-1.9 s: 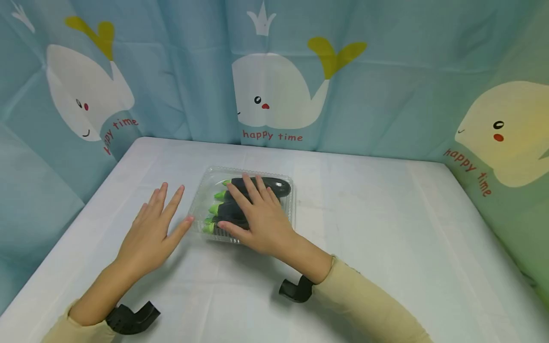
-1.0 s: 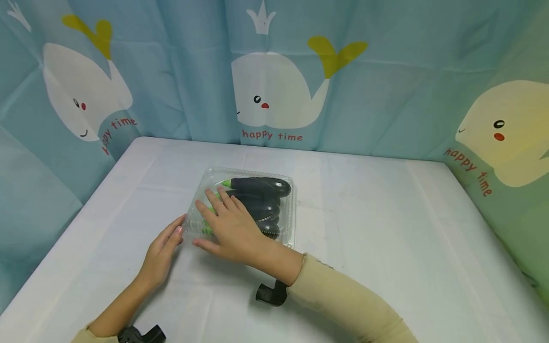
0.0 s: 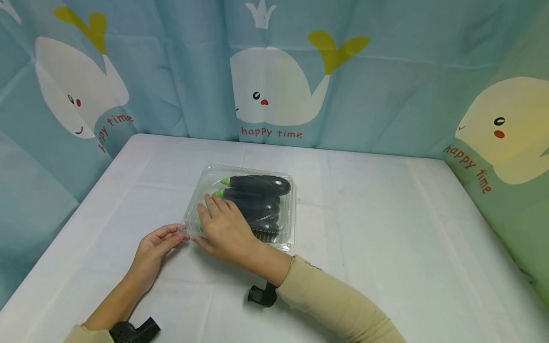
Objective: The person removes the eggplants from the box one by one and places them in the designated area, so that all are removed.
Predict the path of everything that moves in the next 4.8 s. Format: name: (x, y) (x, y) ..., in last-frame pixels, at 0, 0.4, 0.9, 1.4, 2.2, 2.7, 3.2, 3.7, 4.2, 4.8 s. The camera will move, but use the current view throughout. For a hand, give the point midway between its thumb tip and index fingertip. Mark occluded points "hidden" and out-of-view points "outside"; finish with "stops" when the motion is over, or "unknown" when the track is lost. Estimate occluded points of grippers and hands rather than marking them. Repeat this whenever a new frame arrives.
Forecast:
left hand: (194, 232) (195, 232) (195, 232) (194, 232) (194, 231) (194, 231) (196, 231) (195, 231) (194, 231) (215, 237)
right hand: (206, 221) (208, 221) (208, 217) (208, 216) (208, 219) (210, 212) (237, 219) (251, 223) (260, 226) (260, 227)

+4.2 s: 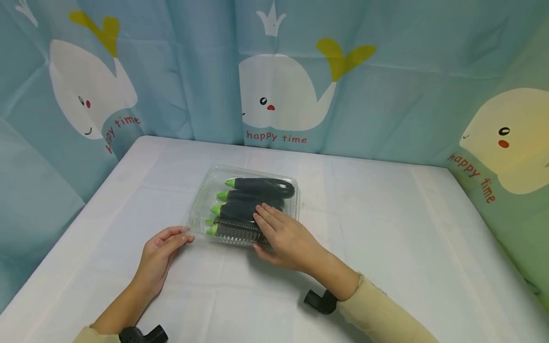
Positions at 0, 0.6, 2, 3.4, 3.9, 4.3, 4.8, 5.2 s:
left hand: (199, 232) (219, 239) (266, 246) (266, 244) (266, 244) (268, 243) (253, 240) (215, 233)
right hand: (265, 229) (265, 230) (266, 231) (275, 217) (275, 209) (291, 184) (296, 172) (295, 169)

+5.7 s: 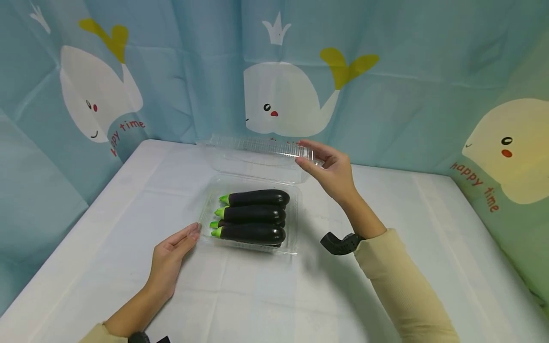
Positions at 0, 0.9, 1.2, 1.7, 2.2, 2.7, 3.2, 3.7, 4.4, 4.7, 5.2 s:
right hand: (311, 151) (316, 139) (312, 143) (310, 154) (308, 164) (306, 169) (305, 155) (288, 171) (267, 196) (266, 200) (273, 193)

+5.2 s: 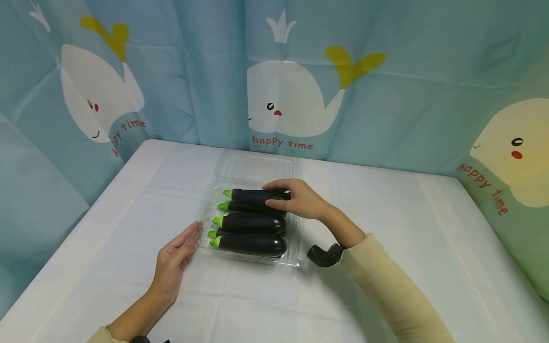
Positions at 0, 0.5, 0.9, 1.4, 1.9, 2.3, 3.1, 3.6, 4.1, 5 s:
dark purple eggplant: (260, 197) (276, 189) (290, 184) (315, 191) (321, 205) (313, 215) stops
right hand: (276, 196) (292, 187) (306, 182) (330, 187) (337, 201) (332, 209) (328, 209) (326, 209) (330, 200) (307, 196)

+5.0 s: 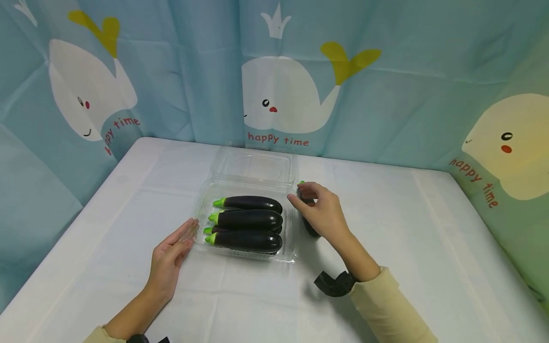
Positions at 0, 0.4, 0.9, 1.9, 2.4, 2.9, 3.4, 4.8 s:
dark purple eggplant: (247, 220) (247, 220) (246, 219) (250, 212) (264, 201) (278, 194) (297, 195) (330, 204)
right hand: (303, 192) (287, 199) (266, 211) (265, 210) (282, 198) (295, 192) (313, 193) (346, 201)

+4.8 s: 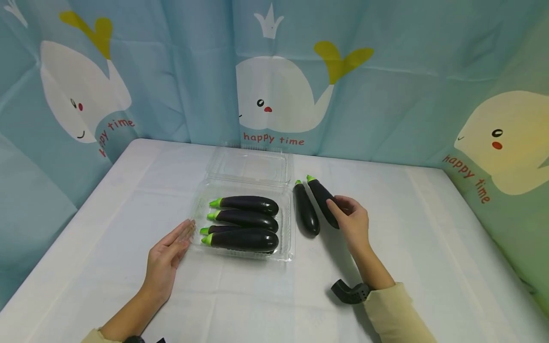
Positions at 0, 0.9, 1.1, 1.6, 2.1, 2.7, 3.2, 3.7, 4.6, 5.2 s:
dark purple eggplant: (242, 240) (242, 240) (242, 240) (242, 240) (242, 240) (242, 240) (242, 240) (242, 240) (240, 239) (255, 215)
right hand: (342, 199) (336, 203) (336, 204) (336, 205) (340, 197) (316, 193) (291, 202) (268, 218) (254, 240) (274, 219)

